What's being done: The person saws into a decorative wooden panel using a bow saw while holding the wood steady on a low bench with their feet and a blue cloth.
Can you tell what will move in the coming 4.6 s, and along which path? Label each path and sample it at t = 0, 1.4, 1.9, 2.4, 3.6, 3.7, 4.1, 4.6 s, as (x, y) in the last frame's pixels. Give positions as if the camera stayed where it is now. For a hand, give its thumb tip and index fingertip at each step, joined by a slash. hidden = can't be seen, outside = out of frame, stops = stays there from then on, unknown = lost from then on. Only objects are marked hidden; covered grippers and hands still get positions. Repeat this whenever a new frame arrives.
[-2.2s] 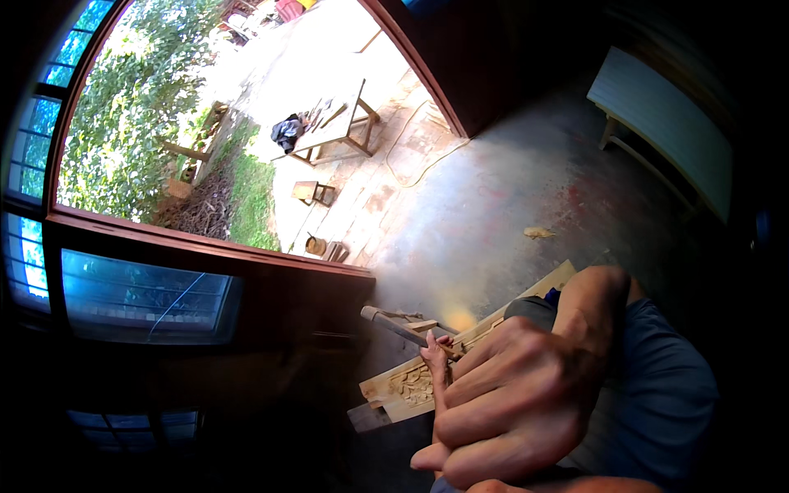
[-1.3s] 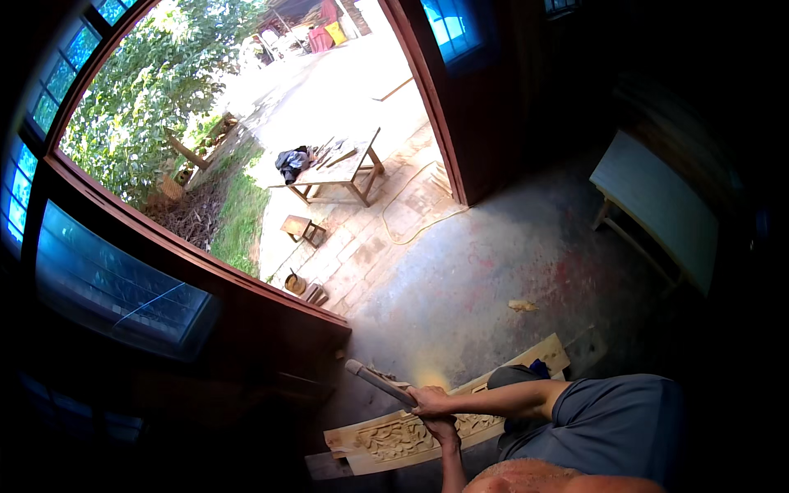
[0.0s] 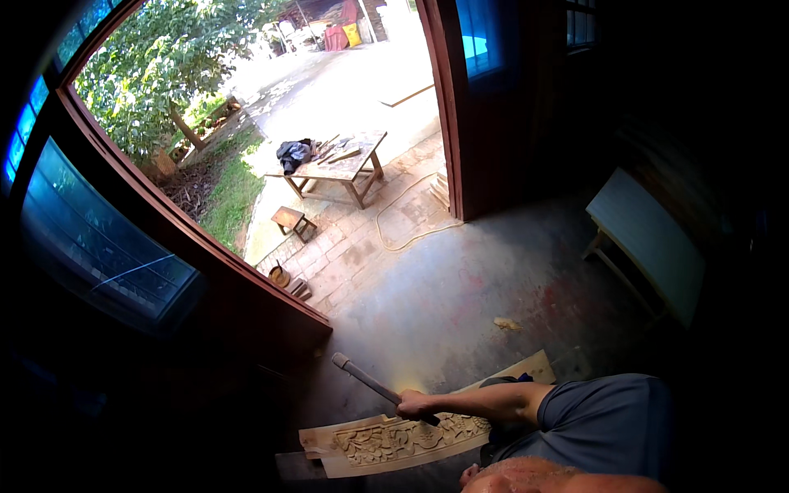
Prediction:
wooden bow saw: (376, 383) (407, 374) (398, 375) (411, 366) (436, 360) (421, 367) (438, 354) (433, 364)
left hand: (473, 450)/(476, 452) (457, 388)/(455, 381) (439, 391)/(443, 391) (461, 384)/(465, 383) (499, 373)/(501, 383) (467, 383)/(469, 389) (502, 372)/(503, 374) (492, 378)/(493, 379)
right hand: (398, 414)/(400, 416) (467, 389)/(472, 387) (454, 391)/(454, 390) (469, 379)/(474, 377) (509, 367)/(517, 366) (477, 379)/(481, 380) (512, 368)/(520, 365) (502, 372)/(508, 372)

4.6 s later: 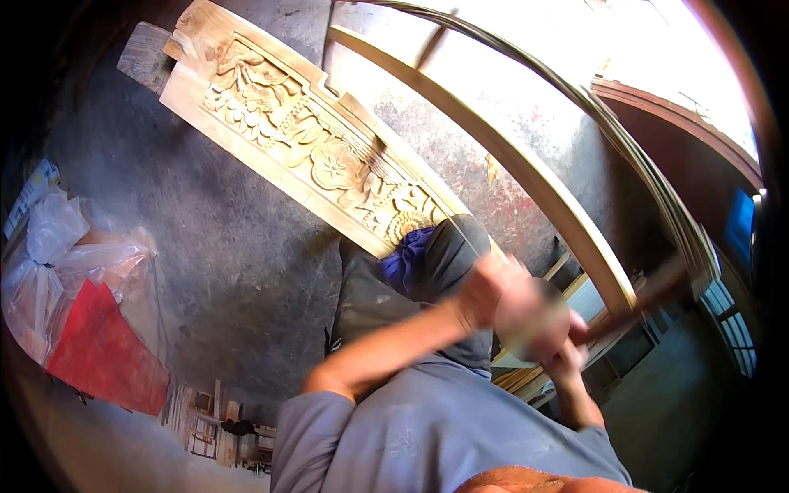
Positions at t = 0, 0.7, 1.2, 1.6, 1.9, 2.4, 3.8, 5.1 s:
wooden bow saw: (505, 150) (536, 161) (493, 134) (457, 90) (536, 150) (517, 148) (539, 161) (486, 115)
left hand: (524, 288)/(516, 281) (542, 334)/(538, 297) (505, 262)/(496, 260) (453, 180)/(449, 184) (563, 346)/(556, 324) (550, 328)/(534, 304) (546, 317)/(523, 319) (512, 240)/(494, 244)
right hand: (550, 322)/(547, 325) (575, 375)/(575, 379) (524, 300)/(528, 302) (478, 208)/(478, 211) (593, 382)/(593, 387) (565, 350)/(565, 351) (570, 356)/(572, 362) (533, 273)/(535, 277)

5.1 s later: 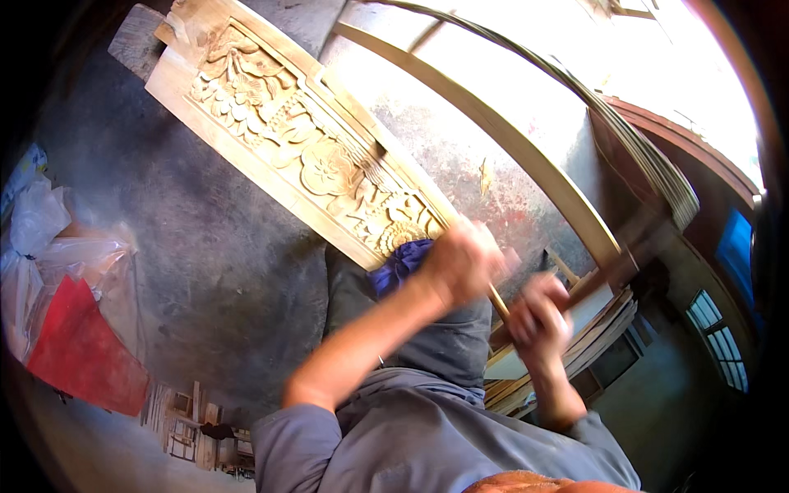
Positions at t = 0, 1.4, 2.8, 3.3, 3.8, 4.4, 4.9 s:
wooden bow saw: (493, 123) (455, 113) (417, 58) (419, 55) (419, 52) (441, 81) (456, 80)
blue cloth: (399, 265) (399, 265) (399, 265) (412, 256) (415, 241) (408, 247) (414, 239)
left hand: (514, 257)/(494, 260) (448, 203)/(445, 186) (346, 159)/(321, 131) (413, 274)/(399, 261) (406, 234)/(401, 235) (403, 233)/(395, 236) (399, 223)/(393, 218)
right hand: (537, 293)/(539, 297) (483, 246)/(480, 245) (423, 176)/(423, 172) (414, 174)/(415, 168) (420, 171)/(419, 166) (451, 204)/(448, 201) (455, 202)/(450, 197)

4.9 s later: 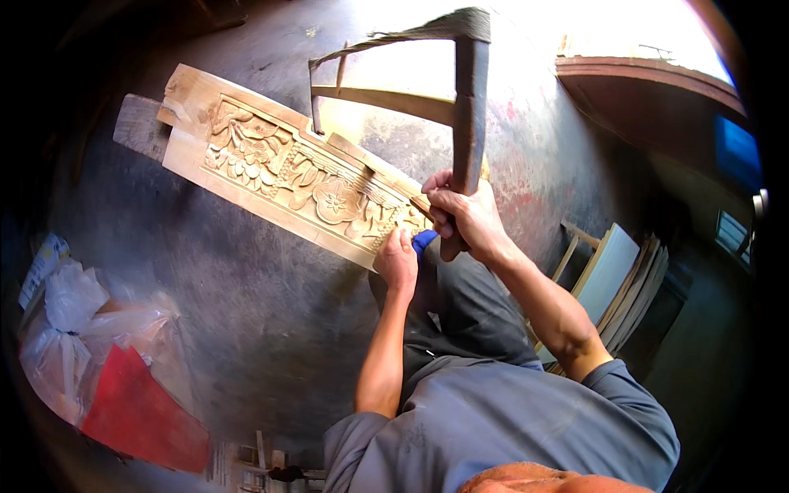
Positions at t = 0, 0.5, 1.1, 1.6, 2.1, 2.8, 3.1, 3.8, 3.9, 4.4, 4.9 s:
wooden bow saw: (404, 104) (499, 151) (505, 154) (497, 152) (453, 139) (489, 167) (432, 124) (430, 119) (465, 145) (442, 128) (442, 132)
blue cloth: (423, 242) (411, 256) stops
left hand: (406, 232)/(400, 229) (559, 304)/(550, 283) (546, 282)/(550, 263) (554, 288)/(555, 277) (495, 245)/(496, 243) (556, 293)/(546, 300) (457, 207)/(452, 215) (449, 198)/(445, 210) (498, 244)/(488, 255) (457, 208)/(452, 220) (458, 207)/(451, 217)
right hand: (434, 197)/(430, 195) (587, 321)/(582, 319) (593, 322)/(594, 322) (594, 330)/(594, 332) (537, 279)/(538, 281) (592, 332)/(588, 342) (492, 234)/(489, 236) (482, 227)/(484, 229) (535, 283)/(539, 286) (491, 237)/(491, 240) (490, 232)/(488, 237)

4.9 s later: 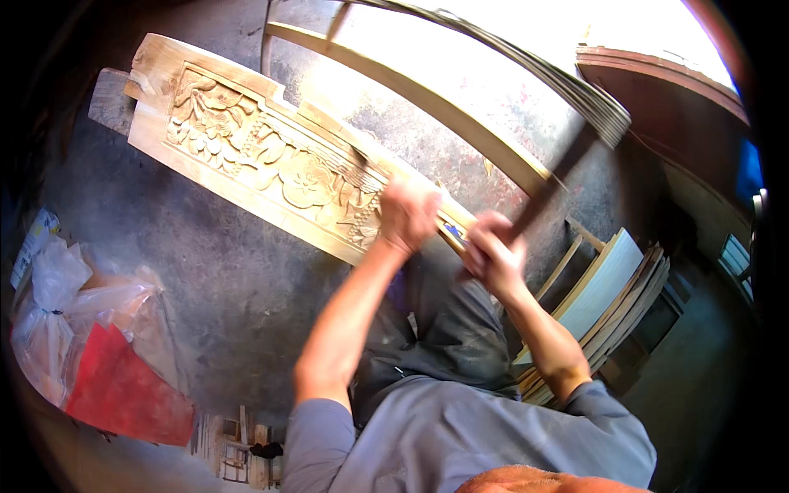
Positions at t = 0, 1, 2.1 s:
wooden bow saw: (438, 108) (514, 151) (406, 85)
left hand: (450, 202)/(440, 213) (564, 318)/(539, 331) (333, 109)/(322, 125)
right hand: (485, 237)/(483, 243) (596, 370)/(593, 372) (499, 231)/(493, 232)

